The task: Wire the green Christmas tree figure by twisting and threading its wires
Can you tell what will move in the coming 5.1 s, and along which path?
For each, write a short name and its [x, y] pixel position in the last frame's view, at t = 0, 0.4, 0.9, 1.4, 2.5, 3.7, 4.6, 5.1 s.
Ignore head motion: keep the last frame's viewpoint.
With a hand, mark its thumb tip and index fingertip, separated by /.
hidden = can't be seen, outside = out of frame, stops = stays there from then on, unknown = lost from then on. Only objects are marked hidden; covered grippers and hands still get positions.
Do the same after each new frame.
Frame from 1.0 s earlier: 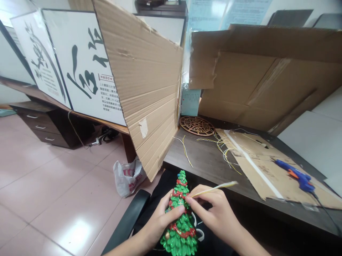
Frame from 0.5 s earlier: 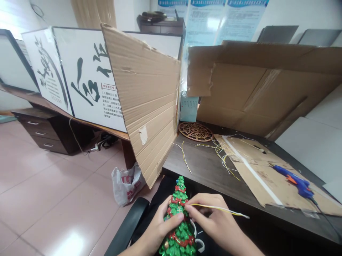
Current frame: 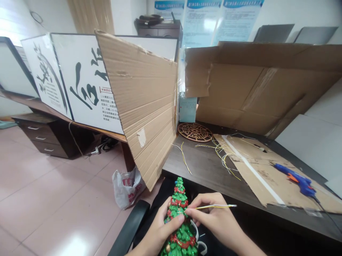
green Christmas tree figure: [179, 223] [179, 223] [177, 219] [177, 220] [177, 222] [204, 162] [200, 180] [191, 189]
yellow and white wire pair: [213, 206] [203, 201] [194, 199] [191, 199] [183, 201] [206, 199] [217, 218] hidden
left hand: [183, 214]/[181, 196] [183, 211]/[184, 198] [178, 206]/[179, 195] [179, 207]/[183, 196] [180, 206]/[181, 195] [201, 143]/[203, 148] [198, 163]/[197, 160] unknown
right hand: [184, 215]/[188, 216] [186, 210]/[186, 211] [188, 200]/[190, 204] [190, 197]/[186, 200] [185, 204]/[182, 205] [219, 191]/[197, 198] [263, 185]/[253, 178] [246, 150]/[245, 152]

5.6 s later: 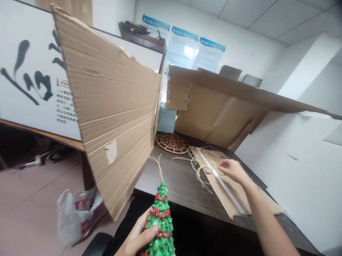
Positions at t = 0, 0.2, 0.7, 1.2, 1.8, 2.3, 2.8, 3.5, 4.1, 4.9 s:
green Christmas tree figure: [160, 225] [163, 230] [159, 241] [154, 237] [152, 241] [155, 249] [152, 250] [149, 252] [155, 240] [159, 240]
yellow and white wire pair: [209, 168] [221, 156] [250, 139] [262, 163] [204, 234] [186, 194] [183, 197] [193, 194] [226, 230] [213, 226]
left hand: [153, 224]/[159, 206] [157, 226]/[161, 207] [157, 216]/[164, 222] [149, 210]/[170, 219] [145, 218]/[181, 223] [149, 225]/[180, 252] unknown
right hand: [220, 169]/[220, 170] [232, 162]/[233, 161] [278, 141]/[278, 141] [289, 154]/[281, 159] [215, 202]/[215, 205] [195, 190]/[194, 191] [186, 223]/[179, 186] [176, 217]/[173, 219] [188, 229]/[185, 229] [184, 223]/[185, 220]

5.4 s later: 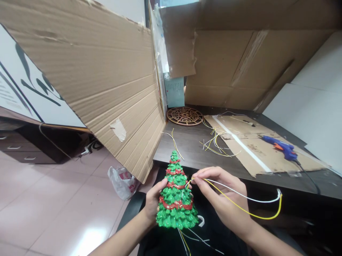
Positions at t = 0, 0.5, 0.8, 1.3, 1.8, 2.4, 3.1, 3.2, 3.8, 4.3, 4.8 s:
yellow and white wire pair: [238, 200] [251, 220] [236, 227] [232, 233] [226, 229] [239, 237] [233, 200] [233, 204] [223, 197] [199, 178] [191, 186]
left hand: [170, 179]/[179, 188] [172, 180]/[182, 182] [170, 180]/[181, 179] [172, 184]/[181, 176] [171, 184]/[181, 174] [171, 185]/[181, 176] [173, 184]/[181, 179] stops
right hand: [197, 182]/[198, 182] [201, 194]/[199, 193] [208, 204]/[205, 205] [194, 201]/[191, 201] [194, 202]/[191, 204] [192, 211]/[187, 210] [190, 207]/[192, 204] [190, 208]/[191, 205] [188, 197]/[192, 199] [189, 189]/[188, 191] [189, 183]/[187, 186]

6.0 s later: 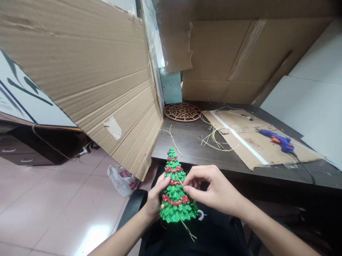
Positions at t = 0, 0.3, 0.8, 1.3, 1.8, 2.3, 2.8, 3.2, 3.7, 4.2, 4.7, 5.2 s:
green Christmas tree figure: [175, 191] [176, 192] [174, 189] [174, 190] [175, 187] [172, 182] [173, 186] [173, 197] [170, 196] [171, 194] [175, 189] [177, 189]
yellow and white wire pair: hidden hidden hidden [209, 144] [209, 142] [250, 127] [234, 145] [200, 151] [209, 152] [209, 154] [251, 174] [240, 208]
left hand: [172, 177]/[178, 170] [173, 177]/[179, 171] [172, 176]/[178, 170] [172, 176]/[178, 172] [167, 176]/[180, 177] [163, 167]/[184, 169] [163, 172]/[186, 173] [164, 179]/[194, 184] [158, 181]/[187, 185] [160, 179]/[188, 185] [169, 175]/[188, 179] [172, 172]/[182, 177]
right hand: [186, 191]/[184, 192] [183, 187]/[179, 183] [185, 191]/[181, 191] [189, 186]/[186, 182] [214, 146]/[213, 148] [249, 127]/[248, 118] [221, 153]/[214, 154] [193, 166]/[191, 167] [186, 183]/[183, 185] [188, 176]/[187, 177] [195, 168]/[196, 171] [198, 192]/[199, 194]

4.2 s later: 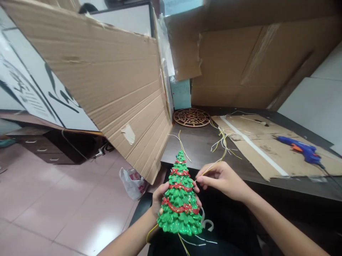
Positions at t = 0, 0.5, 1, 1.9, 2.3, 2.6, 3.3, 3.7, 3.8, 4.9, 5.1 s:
green Christmas tree figure: [180, 198] [183, 194] [186, 194] [185, 198] [185, 197] [183, 192] [183, 190] [182, 189] [182, 189] [183, 193] [182, 193]
yellow and white wire pair: [218, 161] [263, 184] [251, 219] [234, 231] [192, 185] [211, 220] [235, 210] [253, 218] [245, 220] [221, 229] [221, 230]
left hand: [170, 183]/[197, 191] [178, 180]/[197, 186] [181, 178]/[191, 182] [180, 183]/[192, 187] [182, 183]/[186, 182] [182, 179]/[189, 180] [182, 178]/[190, 183] [180, 175]/[190, 179] [180, 175]/[189, 178] [181, 180]/[184, 178] [181, 180]/[183, 178]
right hand: [197, 182]/[196, 183] [204, 174]/[206, 178] [207, 199]/[208, 201] [203, 213]/[203, 214] [202, 212]/[203, 216] [199, 201]/[197, 203] [197, 202]/[198, 199] [203, 193]/[198, 202] [203, 188]/[198, 197] [197, 193]/[195, 194] [196, 194]/[195, 196]

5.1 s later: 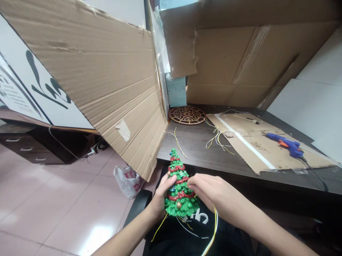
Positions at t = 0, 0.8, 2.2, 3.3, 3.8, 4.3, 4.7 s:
green Christmas tree figure: [178, 188] [175, 182] [178, 184] [177, 184] [179, 185] [174, 180] [174, 181]
yellow and white wire pair: [216, 220] [226, 198] [222, 196] [194, 177] stops
left hand: [178, 176]/[179, 174] [172, 170]/[179, 171] [173, 172]/[183, 176] [173, 171]/[183, 171] [175, 172]/[184, 174] [168, 168]/[177, 169] [169, 169]/[178, 173]
right hand: [192, 188]/[191, 191] [191, 188]/[189, 189] [199, 204]/[191, 183] [197, 177]/[193, 179] [192, 178]/[189, 179] [198, 191]/[203, 193] [175, 216]/[182, 228]

